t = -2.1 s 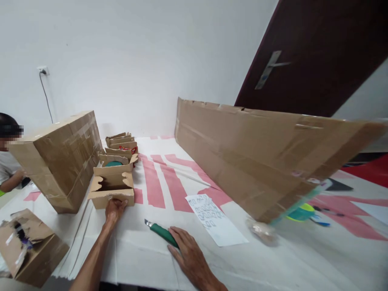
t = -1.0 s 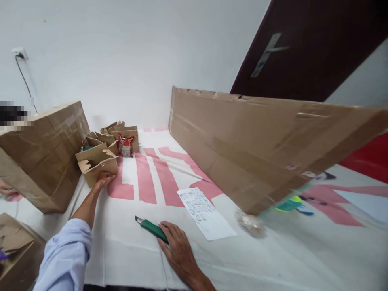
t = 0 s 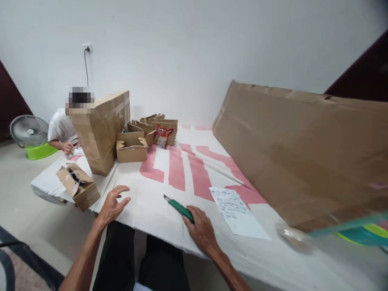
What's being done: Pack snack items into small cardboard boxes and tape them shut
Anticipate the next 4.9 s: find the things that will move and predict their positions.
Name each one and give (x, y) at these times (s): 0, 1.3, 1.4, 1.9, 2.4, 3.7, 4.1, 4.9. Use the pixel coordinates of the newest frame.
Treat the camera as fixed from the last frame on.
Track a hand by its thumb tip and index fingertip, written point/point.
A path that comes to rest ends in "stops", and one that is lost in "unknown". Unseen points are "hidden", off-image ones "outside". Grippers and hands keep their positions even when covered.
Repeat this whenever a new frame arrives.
small taped cardboard box: (78, 186) (81, 188) (91, 194) (122, 205) (135, 212) (141, 193) (146, 194) (147, 195)
left hand: (128, 199)/(130, 192) (67, 172)/(65, 174) (75, 175)/(74, 179) (103, 203)/(98, 188) (114, 226)/(109, 195) (136, 218)/(128, 183) (146, 219)/(135, 184) (145, 219)/(138, 188)
right hand: (185, 215)/(184, 208) (197, 214)/(198, 209) (197, 213)/(198, 209) (186, 210)/(186, 204) (155, 213)/(154, 200) (177, 195)/(172, 190) (147, 198)/(143, 201) (148, 197)/(147, 201)

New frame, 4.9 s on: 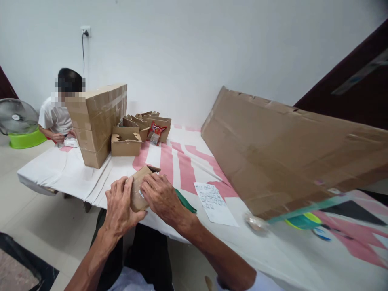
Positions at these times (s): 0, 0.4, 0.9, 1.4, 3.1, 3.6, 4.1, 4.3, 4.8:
small taped cardboard box: (141, 186) (141, 186) (142, 185) (140, 185) hidden hidden (125, 181) (125, 185) (117, 192)
right hand: (143, 187)/(142, 191) (143, 186)/(142, 190) (144, 186)/(141, 190) (146, 188)/(141, 193) (226, 202)/(224, 203) (220, 197)/(218, 198) (219, 199)/(215, 199) (217, 201)/(214, 201) (185, 188)/(182, 188)

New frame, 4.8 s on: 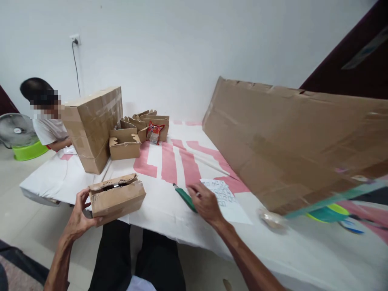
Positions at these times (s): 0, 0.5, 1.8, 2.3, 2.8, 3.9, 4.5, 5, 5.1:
small taped cardboard box: (117, 199) (117, 201) (126, 202) (132, 211) (134, 208) (123, 205) (129, 202) (132, 206) (132, 207)
green utility knife: (186, 198) (186, 198) (186, 198) (186, 198) (186, 195) (204, 202) (181, 197) (176, 201) (176, 201)
left hand: (102, 215)/(90, 190) (98, 216)/(97, 193) (105, 194)/(110, 187) (112, 196)/(115, 191) (113, 204)/(111, 189) (109, 221)/(107, 192) (117, 218)/(112, 187) (115, 212)/(114, 186) (121, 225)/(115, 184)
right hand: (189, 189)/(186, 189) (143, 198)/(140, 191) (129, 202)/(128, 205) (148, 222)/(140, 216) (187, 202)/(185, 198) (200, 202)/(198, 206) (171, 197)/(165, 192) (151, 241)/(154, 241) (150, 224)/(148, 225)

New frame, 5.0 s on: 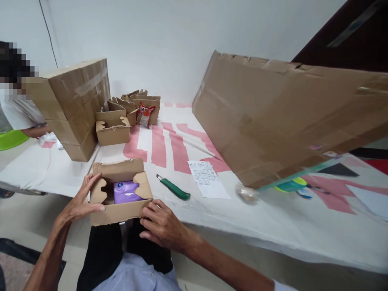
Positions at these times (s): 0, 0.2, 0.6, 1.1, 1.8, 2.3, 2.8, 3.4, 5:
small taped cardboard box: (120, 194) (121, 195) (124, 195) (125, 195) (127, 193) (130, 198) (126, 187) stops
purple tissue pack: (126, 192) (126, 192) (124, 194) (126, 194) (125, 190) (128, 175) (113, 148) (114, 148) (114, 113)
left hand: (102, 202)/(101, 175) (109, 214)/(102, 173) (111, 218)/(102, 175) (112, 218)/(101, 176) (114, 213)/(103, 174) (116, 192)/(103, 157) (102, 147)/(101, 149) (109, 154)/(108, 154) (102, 127)/(103, 120)
right hand: (139, 226)/(143, 225) (139, 210)/(137, 211) (134, 196)/(131, 189) (132, 187)/(132, 191) (130, 182)/(130, 187) (135, 156)/(135, 160) (126, 148)/(123, 132) (123, 141)/(120, 142) (132, 112)/(132, 99)

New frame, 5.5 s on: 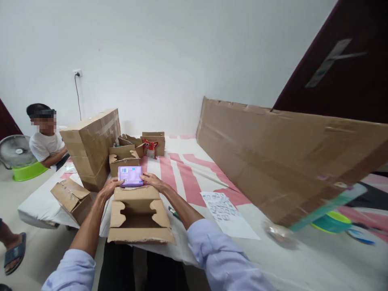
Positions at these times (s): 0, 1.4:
right hand: (138, 178)/(136, 176) (163, 194)/(161, 192)

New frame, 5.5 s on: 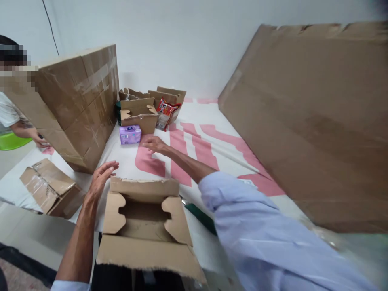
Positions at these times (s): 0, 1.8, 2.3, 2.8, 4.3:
small taped cardboard box: (147, 228) (138, 222) (124, 178) (132, 154) (121, 129)
left hand: (114, 167)/(116, 163) (114, 241)/(113, 222) (112, 205)/(106, 205) (132, 168)/(128, 177) (145, 156)/(141, 154)
right hand: (143, 144)/(148, 146) (166, 218)/(163, 199) (166, 215)/(161, 204) (181, 232)/(175, 228) (185, 231)/(180, 229)

